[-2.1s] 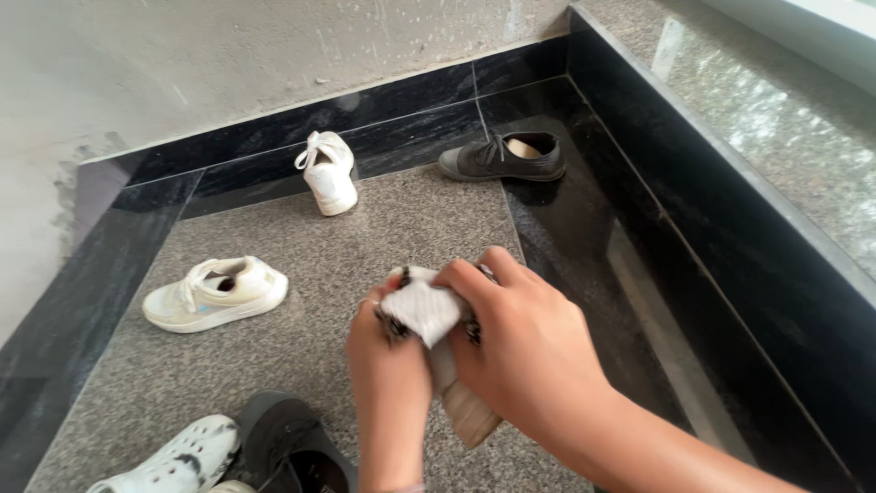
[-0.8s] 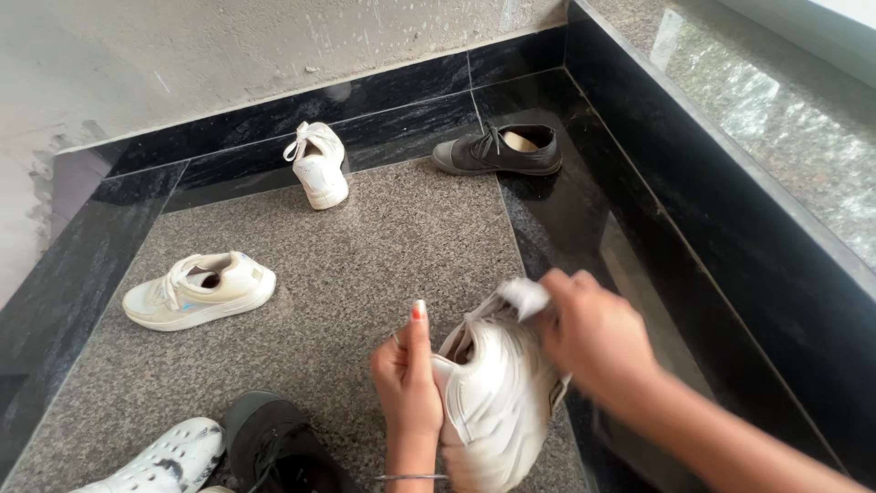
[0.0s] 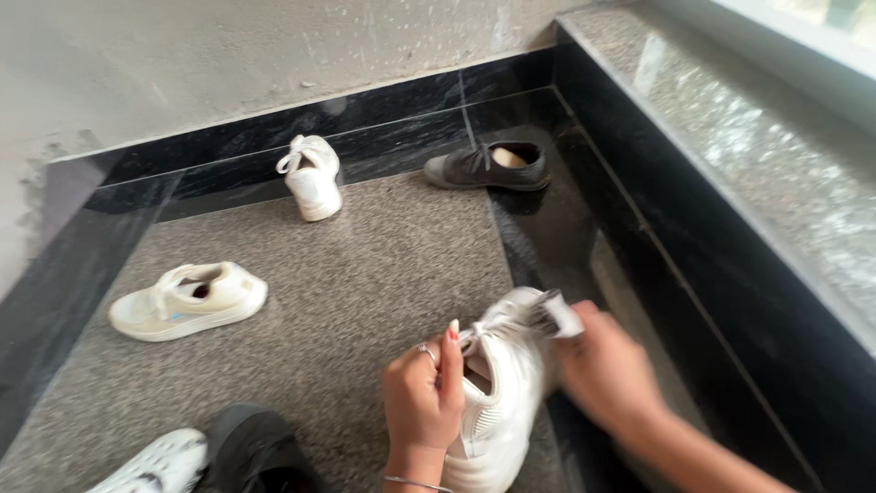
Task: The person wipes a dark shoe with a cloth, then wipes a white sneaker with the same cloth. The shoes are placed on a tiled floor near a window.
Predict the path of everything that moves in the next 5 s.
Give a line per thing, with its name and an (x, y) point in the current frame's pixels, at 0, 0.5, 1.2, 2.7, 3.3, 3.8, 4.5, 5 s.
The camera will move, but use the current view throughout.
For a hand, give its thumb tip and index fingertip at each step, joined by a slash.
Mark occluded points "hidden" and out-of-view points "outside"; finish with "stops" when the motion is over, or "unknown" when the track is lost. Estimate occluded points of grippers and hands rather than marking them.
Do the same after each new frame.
white mesh running sneaker: (495, 383) (466, 350) (481, 379) (487, 373) (487, 366) (483, 372) (481, 368) (491, 360)
white cloth with black pattern: (554, 316) (509, 342) (545, 375) (545, 326) (529, 342) (521, 324) (484, 334) (562, 352)
left hand: (456, 331)/(457, 363) (515, 363)/(517, 387) (454, 332)/(460, 312) (508, 409)/(457, 348) (503, 406)/(464, 343) (497, 405)/(460, 345) (492, 402)/(457, 343) (498, 407)/(457, 346)
right hand: (557, 338)/(558, 320) (516, 355)/(520, 346) (538, 426)/(535, 359) (562, 359)/(551, 304) (540, 378)/(538, 344) (511, 350)/(521, 360) (501, 357)/(503, 348) (588, 374)/(554, 319)

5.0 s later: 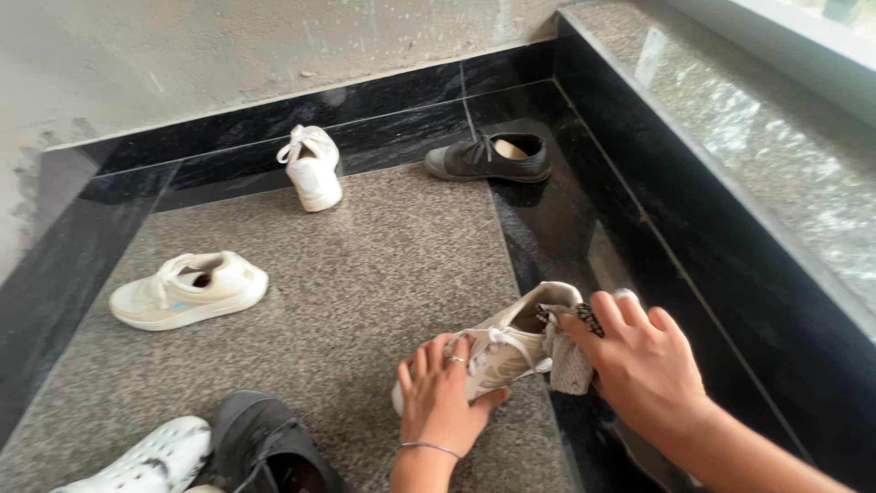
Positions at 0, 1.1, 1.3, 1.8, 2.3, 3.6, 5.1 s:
white cloth with black pattern: (572, 342) (544, 303) (512, 270) (540, 247) (498, 308) (502, 309) (560, 280)
left hand: (507, 397)/(465, 337) (518, 386)/(470, 341) (516, 383)/(471, 338) (515, 392)/(468, 338) (516, 392)/(471, 330) (515, 389)/(471, 334) (513, 413)/(465, 319)
right hand: (598, 364)/(563, 309) (564, 333)/(548, 283) (539, 289)/(533, 266) (550, 286)/(550, 291) (531, 330)/(534, 294) (548, 309)/(554, 296) (535, 264)/(545, 290)

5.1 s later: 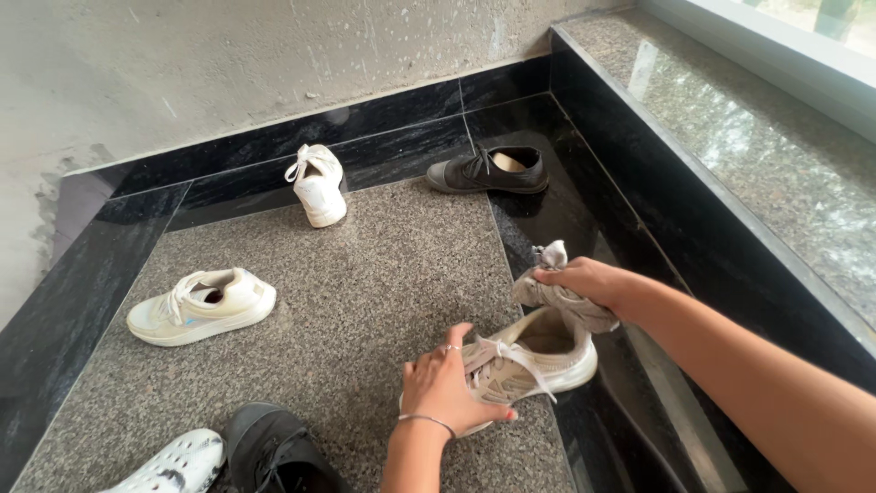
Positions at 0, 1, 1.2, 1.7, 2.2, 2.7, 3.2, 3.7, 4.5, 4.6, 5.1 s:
white mesh running sneaker: (509, 364) (489, 347) (506, 381) (508, 385) (506, 376) (507, 381) (508, 390) (509, 373) (520, 361) (515, 354) (501, 362)
white cloth with black pattern: (558, 288) (543, 360) (566, 369) (457, 358) (552, 358) (566, 344) (494, 352) (573, 339) (617, 320) (582, 311) (481, 382)
left hand: (514, 418)/(467, 327) (490, 401)/(484, 339) (486, 427)/(466, 312) (495, 418)/(460, 318) (491, 418)/(471, 321) (493, 421)/(468, 322) (493, 422)/(475, 322) (495, 417)/(469, 319) (497, 411)/(466, 317) (500, 405)/(462, 316) (484, 419)/(452, 306)
right hand: (533, 272)/(544, 298) (557, 374)/(525, 349) (566, 394)/(546, 385) (483, 380)/(458, 336) (573, 385)/(534, 341) (582, 365)/(548, 326) (517, 365)/(486, 332) (575, 362)/(558, 320) (595, 334)/(583, 337) (579, 326)/(571, 309) (504, 389)/(470, 363)

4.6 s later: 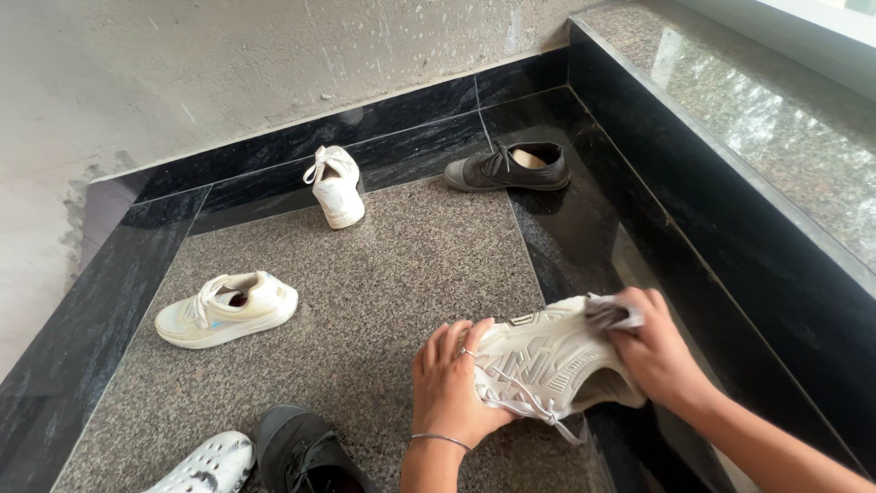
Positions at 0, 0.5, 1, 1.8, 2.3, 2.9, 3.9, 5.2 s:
white mesh running sneaker: (545, 360) (530, 369) (531, 381) (519, 357) (518, 360) (539, 363) (545, 379) (550, 360)
white cloth with black pattern: (613, 315) (511, 389) (535, 376) (582, 321) (571, 334) (530, 394) (522, 282) (609, 310)
left hand: (531, 413)/(489, 321) (514, 426)/(478, 312) (520, 416)/(475, 325) (490, 401)/(470, 397) (526, 376)/(534, 386) (517, 391)/(492, 384) (504, 386)/(504, 405) (556, 388)/(551, 386)
right hand: (610, 331)/(601, 313) (535, 397)/(499, 370) (566, 394)/(516, 351) (581, 344)/(577, 305) (571, 355)/(581, 333) (546, 427)/(508, 372) (538, 293)/(529, 269) (609, 339)/(619, 316)

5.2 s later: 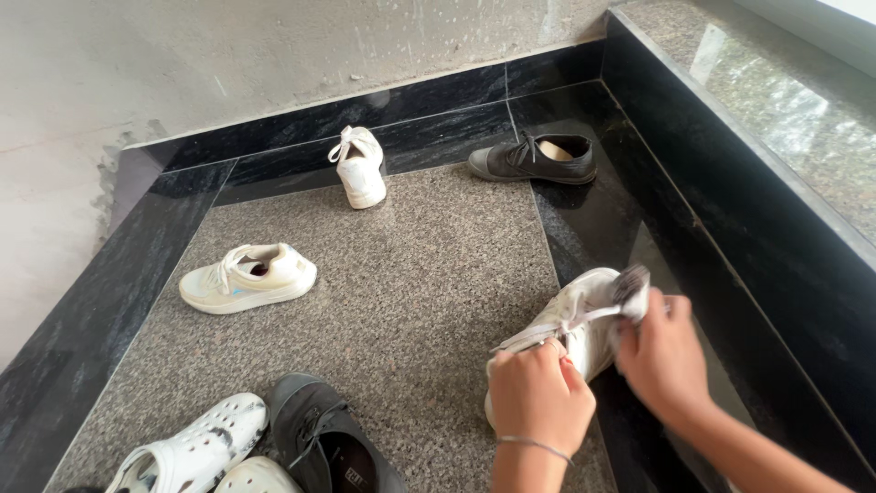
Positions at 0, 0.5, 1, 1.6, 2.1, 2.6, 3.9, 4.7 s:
white mesh running sneaker: (564, 340) (566, 339) (558, 332) (578, 325) (561, 341) (568, 345) (581, 342) (585, 334)
white cloth with black pattern: (627, 296) (674, 256) (560, 295) (523, 324) (590, 286) (606, 280) (566, 319) (661, 326)
left hand: (569, 367)/(564, 365) (505, 352)/(510, 344) (514, 364)/(515, 338) (521, 368)/(515, 346) (518, 373)/(514, 345) (523, 381)/(515, 346) (511, 360)/(513, 340) (569, 324)/(543, 325)
right hand: (625, 325)/(637, 303) (659, 258)/(655, 247) (582, 332)/(557, 285) (547, 357)/(517, 305) (612, 322)/(594, 272) (627, 310)/(607, 268) (605, 348)/(578, 327) (686, 359)/(666, 314)

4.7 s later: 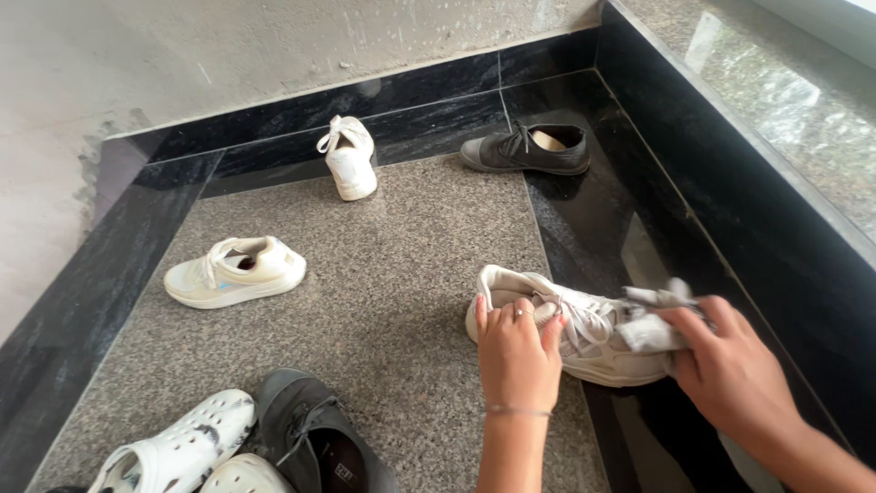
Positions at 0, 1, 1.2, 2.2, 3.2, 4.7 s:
white mesh running sneaker: (578, 329) (599, 351) (563, 375) (562, 377) stops
white cloth with black pattern: (654, 320) (695, 288) (617, 312) (613, 327) (594, 343) (590, 338)
left hand: (562, 318)/(536, 320) (558, 315)/(553, 306) (544, 340)/(555, 320) (607, 371)/(549, 323) (608, 380)/(545, 318) (608, 379)/(559, 340)
right hand: (679, 353)/(658, 308) (690, 294)/(700, 263) (636, 334)/(613, 276) (646, 334)/(603, 296) (634, 351)/(605, 308) (611, 342)/(589, 311)

